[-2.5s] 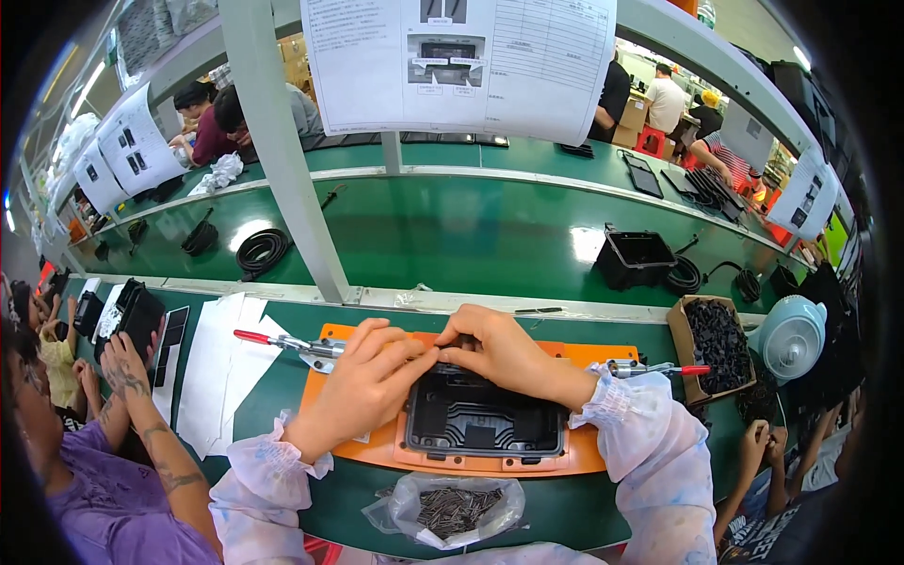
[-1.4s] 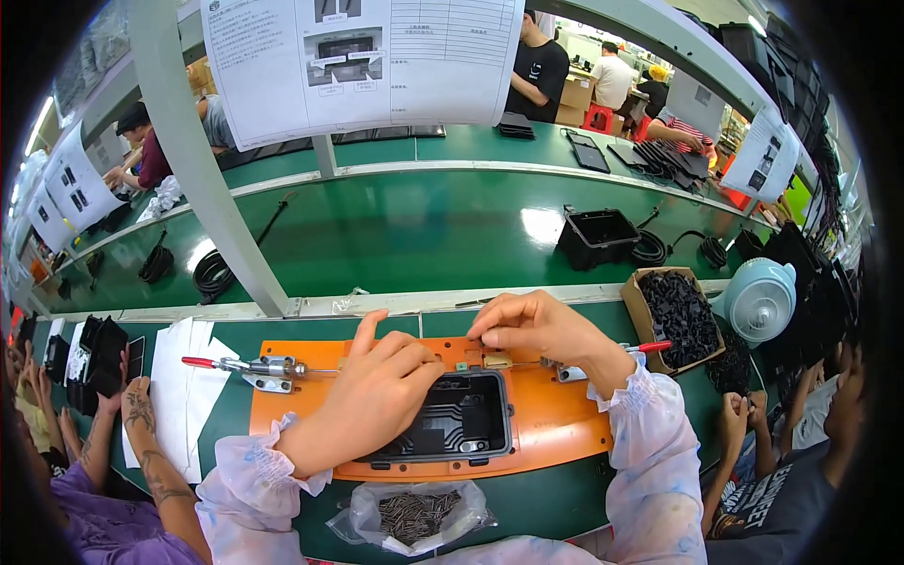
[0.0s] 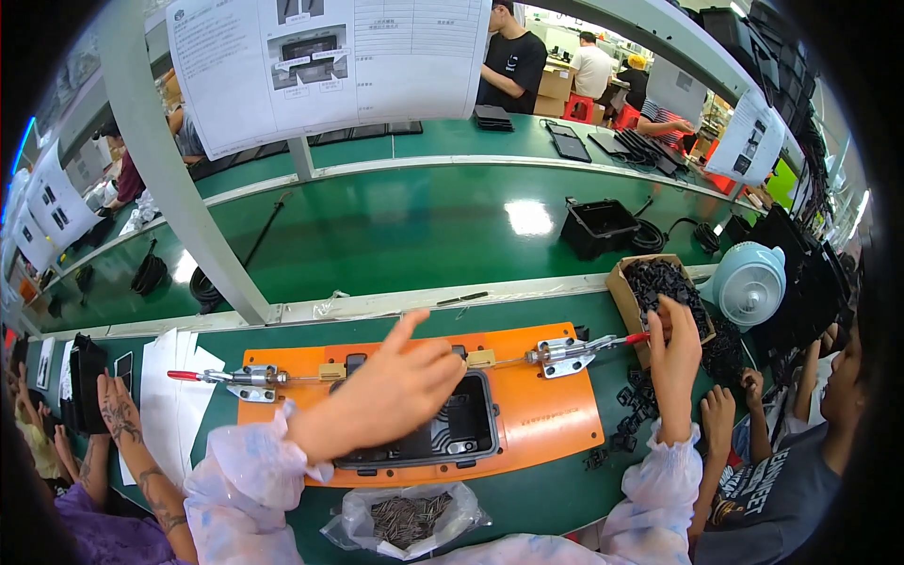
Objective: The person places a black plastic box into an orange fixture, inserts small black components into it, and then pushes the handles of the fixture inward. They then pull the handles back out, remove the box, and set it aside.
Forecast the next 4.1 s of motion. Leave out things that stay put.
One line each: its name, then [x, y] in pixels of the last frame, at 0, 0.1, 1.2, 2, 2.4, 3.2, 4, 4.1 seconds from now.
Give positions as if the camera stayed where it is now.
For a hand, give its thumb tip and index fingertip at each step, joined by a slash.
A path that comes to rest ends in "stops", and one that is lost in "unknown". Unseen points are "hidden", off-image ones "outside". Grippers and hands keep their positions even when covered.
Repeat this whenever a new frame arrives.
black plastic box: [441, 421] [441, 421] [441, 421] [441, 421] [441, 421] [441, 421] [409, 420] [409, 420]
red-handled toggle clamp lever: [184, 374] [184, 374] [172, 373] [182, 329] [264, 372] [179, 368] [182, 375] [182, 375]
red-handled toggle clamp lever: [638, 338] [642, 335] [546, 345] [546, 345] [546, 345] [636, 316] [641, 335] [641, 335]
left hand: [436, 389]/[451, 368] [434, 398]/[446, 373] [230, 312]/[207, 287] [194, 315]/[187, 293] [283, 359]/[278, 334] [153, 347]/[153, 327] [418, 525]/[417, 519] [418, 525]/[416, 519]
right hand: [655, 317]/[663, 299] [649, 335]/[660, 318] [408, 400]/[380, 368] [391, 399]/[363, 373] [372, 401]/[350, 375] [655, 275]/[653, 265] [431, 471]/[428, 455] [431, 473]/[429, 456]

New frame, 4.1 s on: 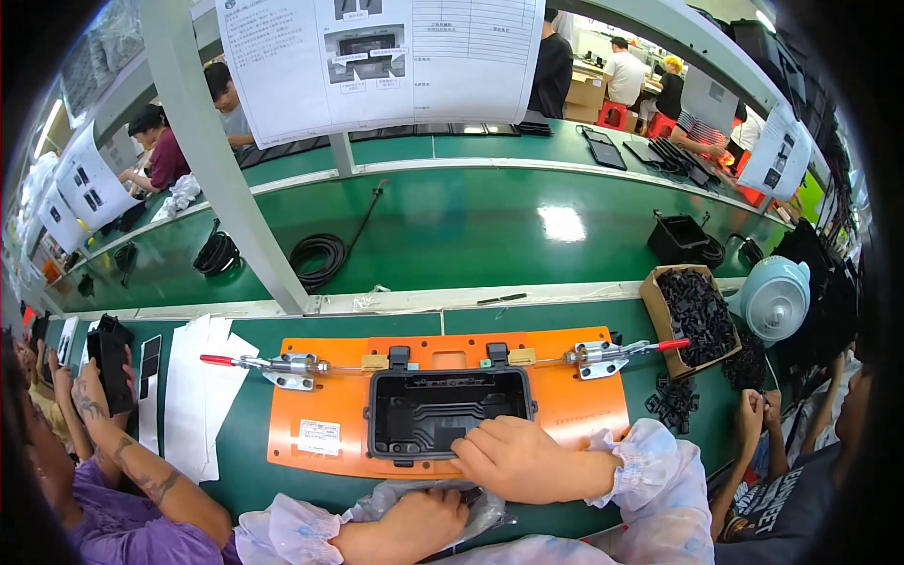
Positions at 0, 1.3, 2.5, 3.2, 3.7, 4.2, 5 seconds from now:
black plastic box: [449, 414] [529, 237] [613, 236] stops
left hand: [443, 520]/[443, 514] [371, 378]/[371, 367] [371, 359]/[369, 352] [349, 386]/[363, 361] [318, 376]/[327, 357] [352, 407]/[352, 400] [291, 447]/[291, 418]
right hand: [465, 467]/[465, 451] [536, 253]/[539, 241] [634, 346]/[637, 326] [658, 391]/[660, 375] [648, 447]/[644, 423] unknown

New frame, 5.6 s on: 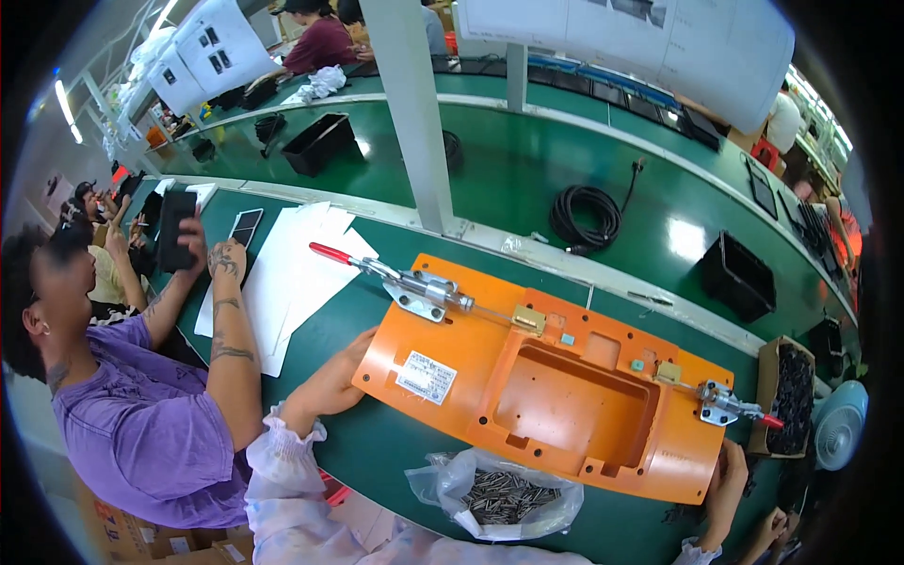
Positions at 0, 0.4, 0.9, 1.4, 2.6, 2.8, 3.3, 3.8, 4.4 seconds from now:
small black latch clip: hidden hidden hidden hidden [723, 462] [727, 494] [680, 502] hidden hidden
left hand: [378, 384]/[402, 351] [375, 391]/[393, 375] [384, 387]/[386, 372] [321, 383]/[326, 380] [609, 375]/[644, 375] [604, 372]/[647, 369] [537, 380]/[574, 371] [373, 303]/[383, 288] [489, 349]/[505, 336]
right hand: [718, 461]/[721, 441] [719, 457]/[722, 443] [720, 461]/[722, 448] [698, 467]/[710, 452] [718, 473]/[729, 461] [727, 504]/[736, 492] [668, 508]/[686, 490] [697, 488]/[698, 487] [731, 442]/[728, 425]

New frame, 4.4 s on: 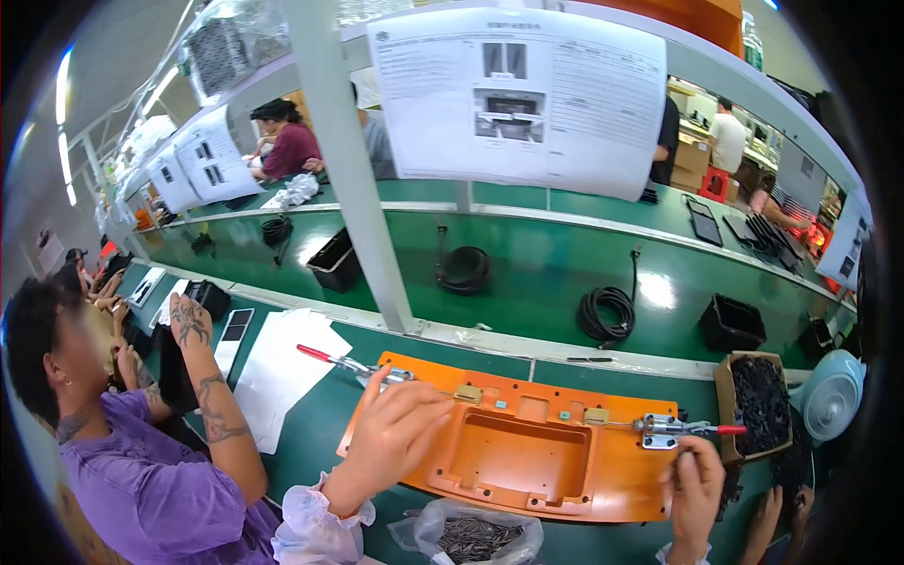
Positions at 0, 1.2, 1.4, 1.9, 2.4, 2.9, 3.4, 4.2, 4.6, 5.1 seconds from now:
black plastic box: [335, 261] [335, 261] [335, 261] [407, 231] [498, 284] [524, 434] [520, 433] [522, 449] stops
small black latch clip: hidden hidden hidden hidden [633, 458] [640, 448] [674, 409] [502, 382] [484, 388] [482, 386]
left hand: [433, 417]/[443, 405] [373, 258]/[358, 258] [388, 256]/[371, 251] [430, 243]/[422, 241] [507, 302]/[504, 283] [500, 493]/[537, 460] [494, 485]/[533, 458] [508, 513]/[530, 477] [457, 408]/[460, 388] [465, 420]/[485, 396]
right hand: [684, 454]/[677, 441] [633, 461]/[633, 447] [630, 461]/[634, 451] [637, 462]/[639, 453] [631, 456]/[632, 448] [642, 452]/[638, 437] [678, 409]/[670, 389] [519, 371]/[509, 365] [487, 376]/[477, 376] [484, 384]/[481, 383]

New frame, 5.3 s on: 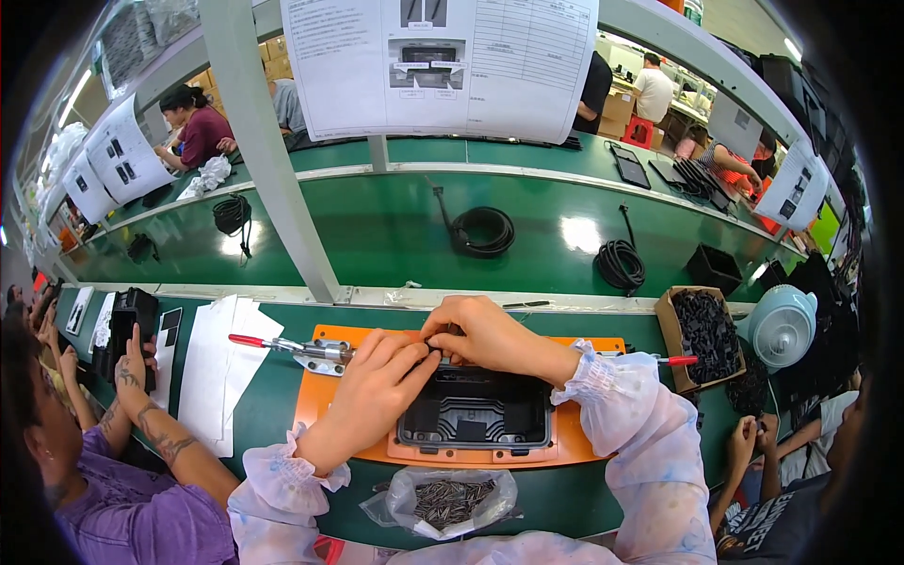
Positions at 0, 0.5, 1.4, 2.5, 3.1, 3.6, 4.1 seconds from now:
red-handled toggle clamp lever: [682, 360] [682, 360] [682, 360] [682, 360] [679, 364] [683, 359] [597, 353]
small black latch clip: hidden hidden [536, 330] [523, 353] [518, 353] [521, 355] [529, 354]
left hand: [417, 383]/[434, 354] [413, 385]/[431, 358] [412, 384]/[431, 364] [497, 386]/[531, 365] [489, 377]/[517, 362] [493, 390]/[521, 371] [504, 389]/[531, 368]
right hand: [432, 342]/[427, 338] [432, 337]/[428, 328] [540, 319]/[529, 314] [540, 342]/[523, 317] [683, 369]/[696, 354] [705, 351]/[689, 341] [582, 366]/[589, 347]

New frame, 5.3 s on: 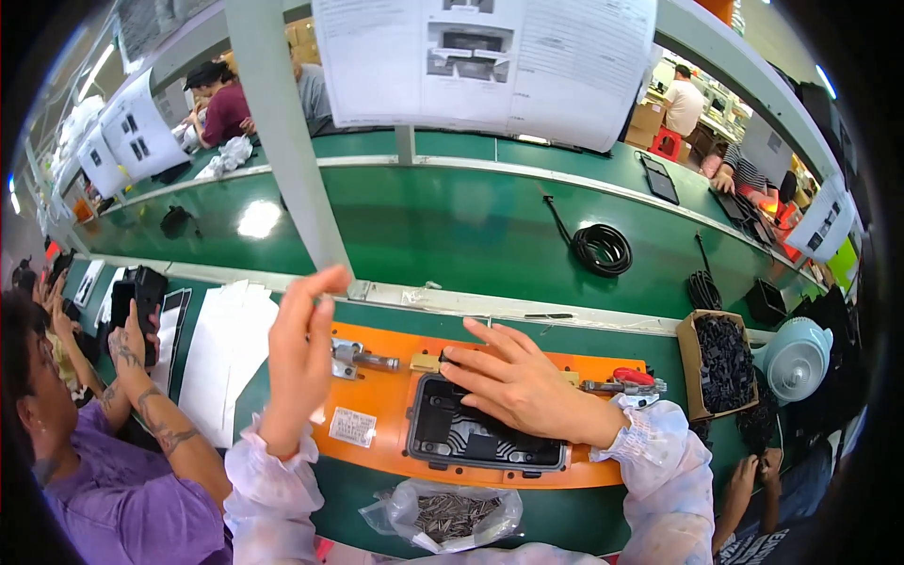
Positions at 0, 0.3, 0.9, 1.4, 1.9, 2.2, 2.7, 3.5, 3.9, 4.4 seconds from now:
black plastic box: [480, 427] [480, 427] [480, 427] [493, 427] [499, 422] [514, 249] [501, 242] [547, 259] stops
red-handled toggle clamp lever: [312, 304] [354, 356] [248, 323] [253, 334] stops
red-handled toggle clamp lever: [633, 376] [633, 376] [703, 384] [708, 401] stops
small black latch clip: [448, 359] [441, 365] [448, 361] [448, 361] [447, 341] [475, 187] hidden hidden hidden hidden
small black latch clip: hidden hidden [542, 372] [542, 372] [561, 367] hidden hidden hidden hidden hidden
small metal pins: hidden hidden hidden hidden hidden [490, 497] [488, 503] [427, 363] stops
left hand: [315, 300]/[327, 269] [374, 356]/[395, 322] [223, 298]/[233, 279] [397, 423]/[407, 405] [468, 524]/[473, 514] [464, 520]/[465, 512] [459, 524]/[475, 513] [413, 367]/[420, 357] [411, 369]/[420, 361] [414, 362]/[420, 352]
right hand: [468, 406]/[450, 373] [454, 408]/[437, 375] [717, 349]/[719, 347] [503, 474]/[505, 444] [514, 472]/[508, 454] [539, 274]/[540, 261] [514, 258]/[514, 242] [662, 375]/[664, 355] [670, 385]/[668, 367] [663, 398]/[662, 384]

